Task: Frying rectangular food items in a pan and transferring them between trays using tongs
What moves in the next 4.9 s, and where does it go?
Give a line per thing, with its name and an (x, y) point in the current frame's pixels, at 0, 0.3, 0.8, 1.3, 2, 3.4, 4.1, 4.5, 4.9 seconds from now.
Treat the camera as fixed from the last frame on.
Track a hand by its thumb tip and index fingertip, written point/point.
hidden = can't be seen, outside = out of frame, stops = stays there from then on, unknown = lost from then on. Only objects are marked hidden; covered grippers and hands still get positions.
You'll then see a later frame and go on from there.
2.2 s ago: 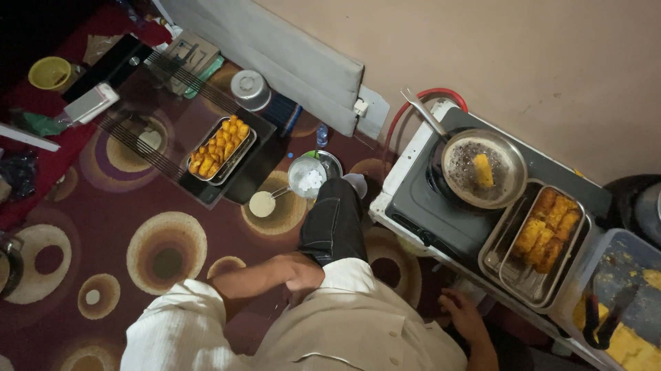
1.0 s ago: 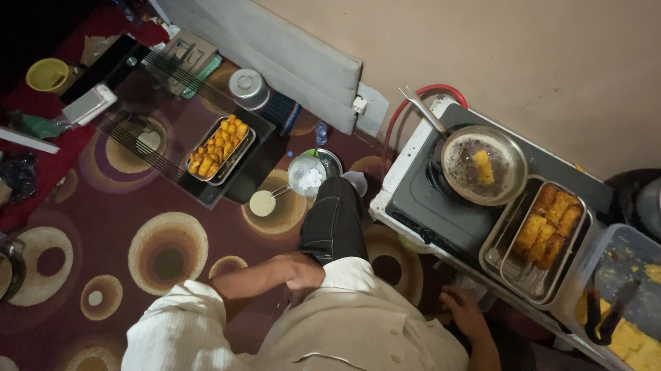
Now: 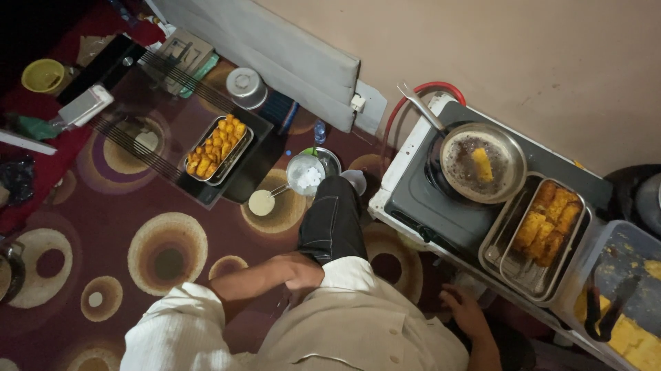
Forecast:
metal tongs with black handles: (610, 298) (610, 298) (610, 298) (610, 298) (610, 298) (625, 280) (516, 205) (498, 181) (504, 179)
left hand: (313, 291)/(318, 291) (312, 292)/(318, 292) (310, 293)/(316, 292) (317, 294)/(325, 293) (310, 293)/(318, 293) (321, 276)/(315, 280) (297, 279)/(295, 286) (286, 283)/(287, 286) (289, 295)/(291, 281)
right hand: (471, 271)/(475, 269) (469, 273)/(473, 269) (467, 274)/(470, 269) (463, 274)/(466, 267) (465, 276)/(467, 268) (618, 305)/(655, 309) (504, 228)/(528, 230) (497, 212)/(513, 212) (508, 210)/(523, 215)

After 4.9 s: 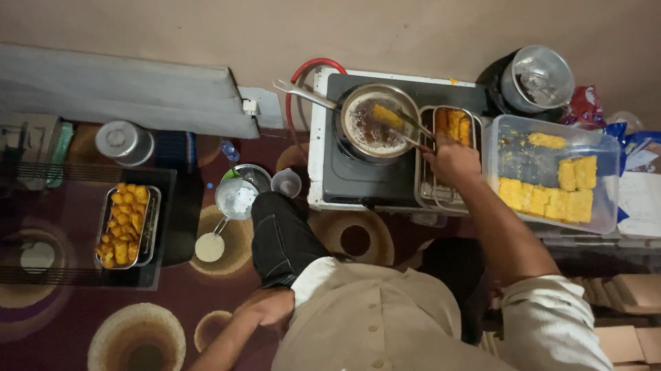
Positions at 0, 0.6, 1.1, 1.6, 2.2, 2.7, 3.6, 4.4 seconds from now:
yellow breaded rectangular food piece: (387, 116) (374, 114) (387, 113) (383, 109) (380, 109) (369, 118) (385, 110) (380, 115)
left hand: (281, 332)/(276, 318) (271, 318)/(275, 321) (268, 316)/(274, 317) (267, 317)/(271, 316) (276, 325)/(273, 322) (273, 313)/(275, 318) stops
right hand: (424, 151)/(437, 148) (416, 147)/(420, 139) (433, 145)/(439, 140) (423, 134)/(430, 130) (418, 133)/(424, 129) (413, 144)/(413, 142) (423, 137)/(434, 133) (417, 151)/(428, 145)

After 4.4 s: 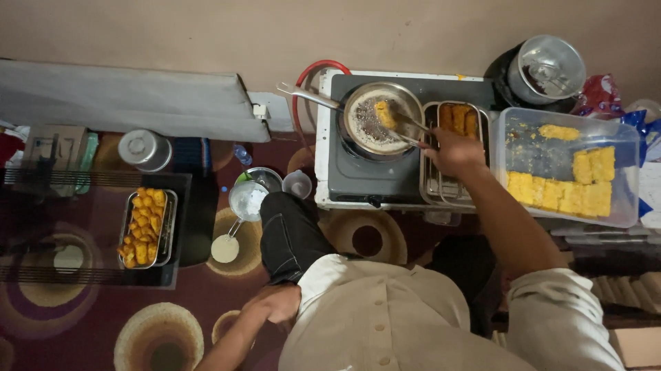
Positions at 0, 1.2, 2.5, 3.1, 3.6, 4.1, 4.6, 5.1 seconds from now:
metal tongs with black handles: (410, 130) (402, 136) (401, 132) (455, 123) (461, 165) (461, 171) (458, 179) (458, 179)
left hand: (283, 312)/(284, 316) (281, 317)/(284, 316) (280, 314)/(284, 315) (285, 316)/(285, 316) (295, 293)/(295, 294) (272, 313)/(264, 313) (282, 326)/(279, 315) (299, 303)/(295, 295)
right hand: (422, 148)/(433, 142) (412, 151)/(423, 136) (417, 149)/(421, 139) (459, 149)/(473, 132) (465, 185)/(490, 179) (457, 193)/(488, 180) (375, 260)/(373, 252) (379, 247)/(376, 242)

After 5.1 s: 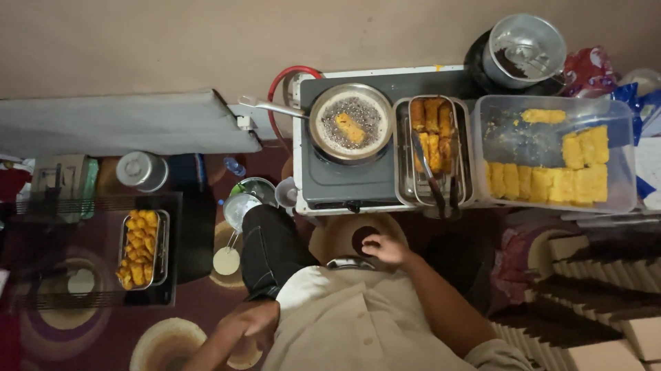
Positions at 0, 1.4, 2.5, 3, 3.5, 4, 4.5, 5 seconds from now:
left hand: (289, 315)/(285, 307) (264, 336)/(264, 331) (265, 337)/(265, 330) (265, 344)/(264, 332) (266, 346)/(267, 331) (268, 350)/(260, 335) (261, 341)/(256, 336) (264, 337)/(262, 327)

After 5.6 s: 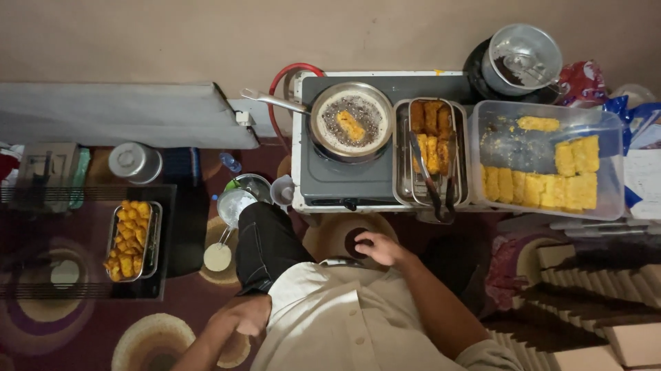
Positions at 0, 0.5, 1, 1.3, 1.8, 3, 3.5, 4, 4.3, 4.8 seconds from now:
left hand: (252, 336)/(250, 328) (256, 339)/(253, 325) (257, 345)/(254, 327) (258, 342)/(249, 329) (250, 340)/(235, 339) (250, 341)/(213, 343) (252, 339)/(213, 342) (249, 343)/(235, 338) (243, 348)/(219, 344) (249, 332)/(247, 329)
right hand: (357, 247)/(356, 241) (357, 247)/(356, 241) (354, 250)/(361, 256) (363, 248)/(376, 249) (355, 251)/(376, 251) (352, 257)/(374, 258) (353, 260)/(375, 262) stops

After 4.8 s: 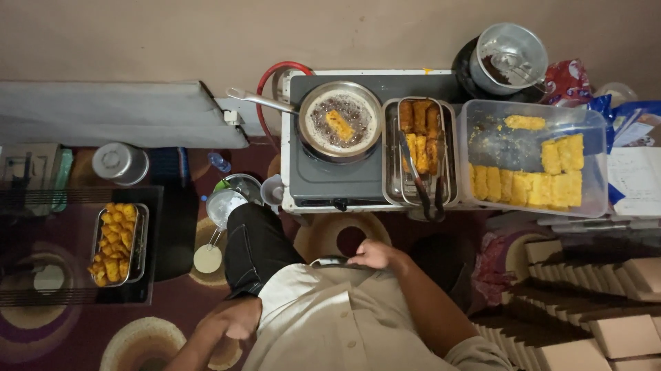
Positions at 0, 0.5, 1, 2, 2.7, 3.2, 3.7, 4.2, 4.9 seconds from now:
left hand: (241, 336)/(238, 334) (244, 334)/(243, 327) (248, 352)/(244, 329) (247, 347)/(238, 327) stops

